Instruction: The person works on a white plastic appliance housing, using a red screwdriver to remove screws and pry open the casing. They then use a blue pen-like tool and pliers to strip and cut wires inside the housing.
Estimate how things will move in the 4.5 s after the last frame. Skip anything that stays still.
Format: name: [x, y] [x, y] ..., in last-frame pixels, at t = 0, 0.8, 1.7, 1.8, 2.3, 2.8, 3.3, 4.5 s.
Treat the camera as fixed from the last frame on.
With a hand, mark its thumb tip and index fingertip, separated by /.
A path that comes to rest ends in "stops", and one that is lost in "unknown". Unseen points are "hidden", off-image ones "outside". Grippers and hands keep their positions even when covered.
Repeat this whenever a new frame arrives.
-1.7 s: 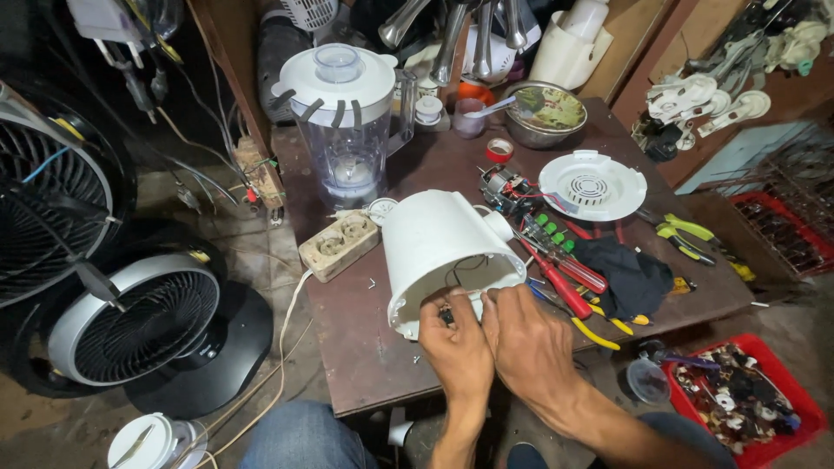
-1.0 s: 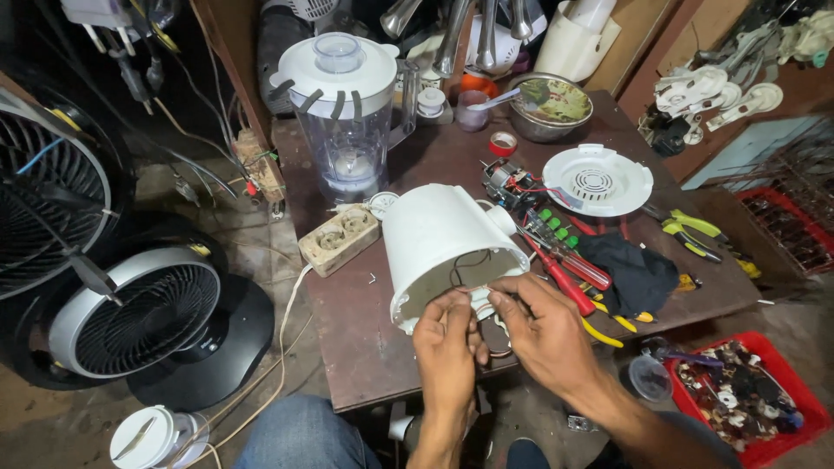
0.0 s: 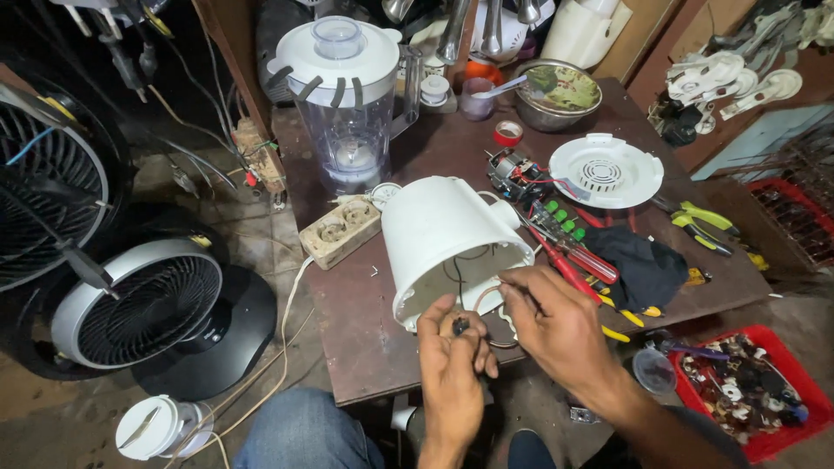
small black switch with wire leads: [460, 326] [498, 363] [492, 362] [480, 360] [488, 362] [486, 358] [491, 351] [468, 359]
black cloth: [639, 266] [639, 266] [639, 266] [639, 266] [632, 247] [636, 243] [660, 232] [666, 251]
left hand: [468, 334]/[457, 302] [497, 368]/[492, 345] [494, 373]/[485, 348] [481, 367]/[470, 344] [497, 374]/[474, 339] [495, 372]/[462, 337] [488, 364]/[470, 340] [474, 361]/[469, 356]
right hand: [510, 289]/[505, 278] [528, 367]/[513, 361] [532, 349]/[536, 351] [588, 298]/[579, 299] [653, 227]/[662, 227] [665, 249]/[662, 209] [695, 244]/[678, 225] [544, 277]/[548, 271]

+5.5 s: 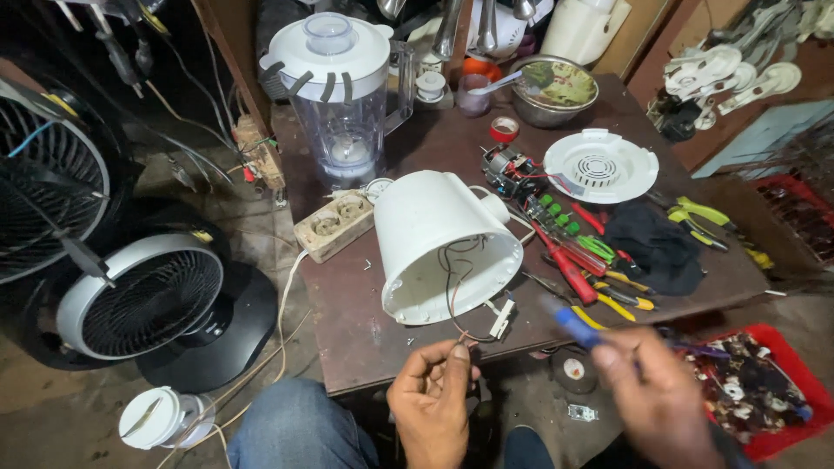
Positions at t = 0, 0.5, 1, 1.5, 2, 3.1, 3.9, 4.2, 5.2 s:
small black switch with wire leads: [463, 345] [478, 360] [500, 370] [509, 374] [503, 368] [519, 394] [512, 382] [515, 395] [527, 366]
blue-handled cutter knife: [573, 326] [511, 375] [520, 387] [523, 385] [520, 380] [538, 401] [526, 391] [534, 406] [541, 376]
left hand: [460, 350]/[464, 347] [479, 364]/[480, 359] [503, 379]/[501, 365] [512, 381]/[511, 371] [506, 378]/[504, 367] [514, 391]/[518, 405] [510, 385]/[514, 388] [517, 400]/[517, 408] [523, 372]/[522, 363]
right hand: [604, 355]/[597, 347] [532, 400]/[507, 360] [531, 401]/[506, 356] [530, 397]/[511, 357] [527, 392]/[509, 354] [556, 415]/[524, 382] [536, 404]/[510, 370] [547, 417]/[512, 383] [552, 385]/[517, 356]

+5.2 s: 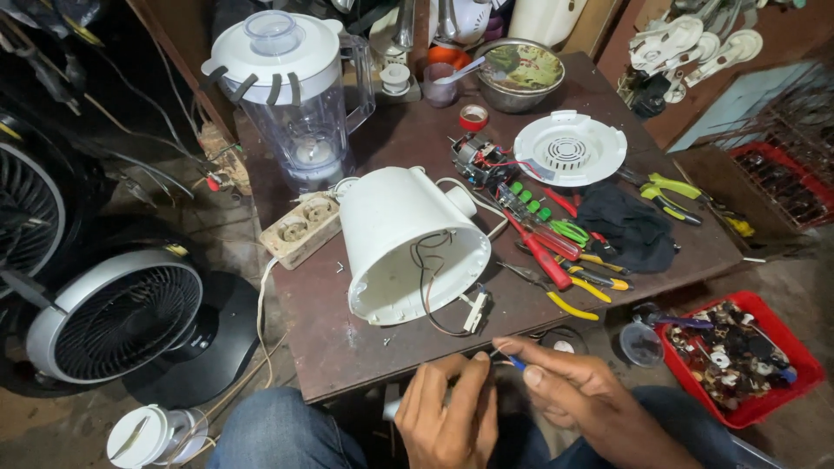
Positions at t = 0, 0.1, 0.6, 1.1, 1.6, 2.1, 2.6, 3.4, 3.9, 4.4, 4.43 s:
small black switch with wire leads: [491, 361] [493, 362] [476, 377] [476, 376] [473, 375] [485, 380] [499, 408] [383, 345] [363, 347] [382, 345] [377, 345]
blue-handled cutter knife: [519, 365] [518, 365] [506, 382] [498, 377] [502, 385] [548, 397] [563, 382] [495, 334] [440, 274] [424, 300] [416, 302]
left hand: [488, 367]/[486, 358] [493, 372]/[485, 358] [479, 381]/[480, 381] [481, 385]/[478, 384] [471, 379]/[477, 397] [489, 386]/[492, 386] [510, 410]/[507, 416] [383, 353]/[384, 347] [363, 357]/[362, 346] [380, 354]/[380, 342] [376, 355]/[376, 343]
right hand: [527, 374]/[493, 348] [528, 376]/[492, 347] [515, 396]/[487, 355] [507, 391]/[491, 351] [508, 398]/[485, 359] [521, 399]/[507, 356] [545, 376]/[546, 383] [495, 330]/[477, 311] [436, 282]/[439, 266] [439, 304]/[424, 277] [430, 305]/[425, 283]

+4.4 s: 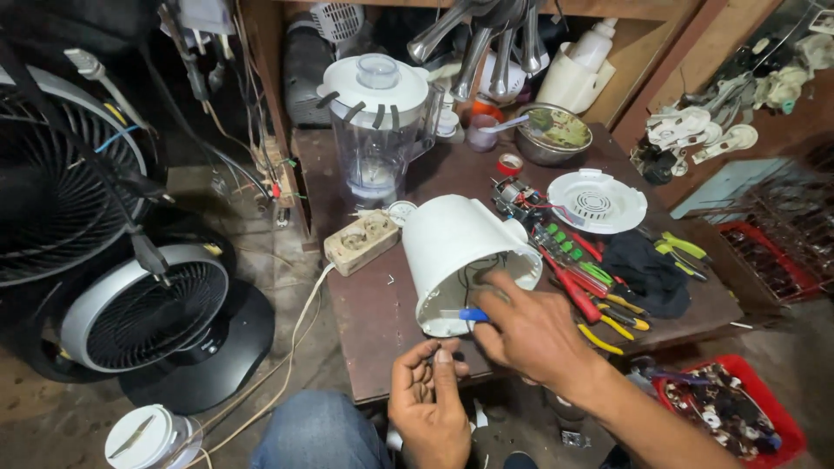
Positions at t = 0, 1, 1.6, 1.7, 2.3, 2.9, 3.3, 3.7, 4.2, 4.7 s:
small black switch with wire leads: [440, 347] [471, 331] [502, 300] [507, 299] [492, 296] [494, 300] [490, 297] [486, 300] [493, 301] [496, 310]
blue-handled cutter knife: [472, 314] [508, 304] [549, 306] [554, 305] [572, 318] [559, 314] [538, 336] [565, 312] [560, 333] [540, 352]
left hand: [441, 355]/[438, 346] [473, 337]/[472, 329] [505, 309]/[498, 300] [513, 309]/[503, 299] [501, 304]/[494, 292] [505, 308]/[497, 298] [502, 303]/[493, 295] [506, 300]/[494, 291] [503, 310]/[497, 298] [505, 319]/[502, 311]
right hand: [485, 317]/[482, 297] [507, 308]/[497, 295] [519, 301]/[512, 306] [523, 302]/[515, 308] [550, 301]/[548, 302] [520, 310]/[520, 309] [528, 308]/[533, 306] [521, 319]/[515, 311] [536, 304]/[537, 297] [536, 322]/[520, 304]

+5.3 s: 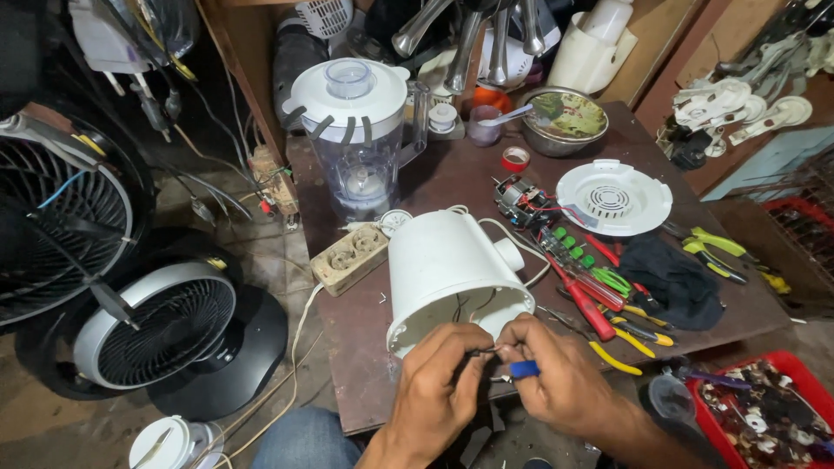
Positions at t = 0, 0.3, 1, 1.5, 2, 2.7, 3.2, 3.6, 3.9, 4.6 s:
small black switch with wire leads: [478, 352] [503, 352] [482, 347] [476, 347] [478, 346] [474, 345] [473, 347] [476, 350] [474, 347] [479, 353]
blue-handled cutter knife: [523, 370] [567, 338] [599, 430] [583, 341] [598, 411] [616, 368] [564, 383] [599, 352] [615, 404] [649, 285]
left hand: [484, 351]/[490, 345] [497, 358]/[504, 356] [490, 353]/[489, 339] [479, 353]/[482, 337] [489, 352]/[474, 328] [487, 352]/[468, 337] [486, 354]/[464, 336] [486, 355]/[467, 339] [489, 352]/[464, 337] [485, 352]/[487, 341]
right hand: [506, 352]/[508, 348] [507, 349]/[517, 361] [519, 361]/[503, 341] [502, 355]/[502, 343] [537, 365]/[502, 341] [523, 332]/[516, 324] [503, 352]/[505, 343] [519, 351]/[520, 338] [507, 360]/[521, 346] [588, 303]/[588, 259]

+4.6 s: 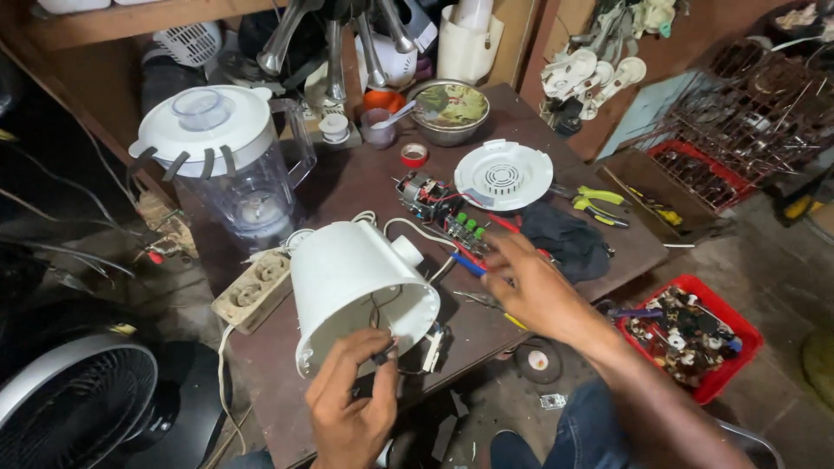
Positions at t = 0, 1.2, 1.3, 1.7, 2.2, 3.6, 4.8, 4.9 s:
small black switch with wire leads: [380, 357] [372, 338] [373, 339] [381, 338] [380, 338] [381, 334] [368, 326] [369, 325]
blue-handled cutter knife: [469, 264] [325, 380] stops
yellow-handled needle-nose pliers: [502, 310] [455, 333] [451, 334] [425, 339] [431, 337] [421, 344] [411, 347] [404, 346]
left hand: [387, 354]/[387, 344] [391, 342]/[381, 327] [392, 343]/[381, 327] [402, 342]/[391, 327] [402, 341]/[391, 325] [399, 333]/[371, 335] [381, 331]/[384, 334] [386, 333]/[391, 335]
right hand: [489, 279]/[483, 238] [487, 337]/[470, 307] [473, 341]/[450, 303] [458, 331]/[435, 299] [471, 333]/[444, 302] [449, 341]/[438, 306] [452, 340]/[425, 312] [463, 333]/[423, 306]

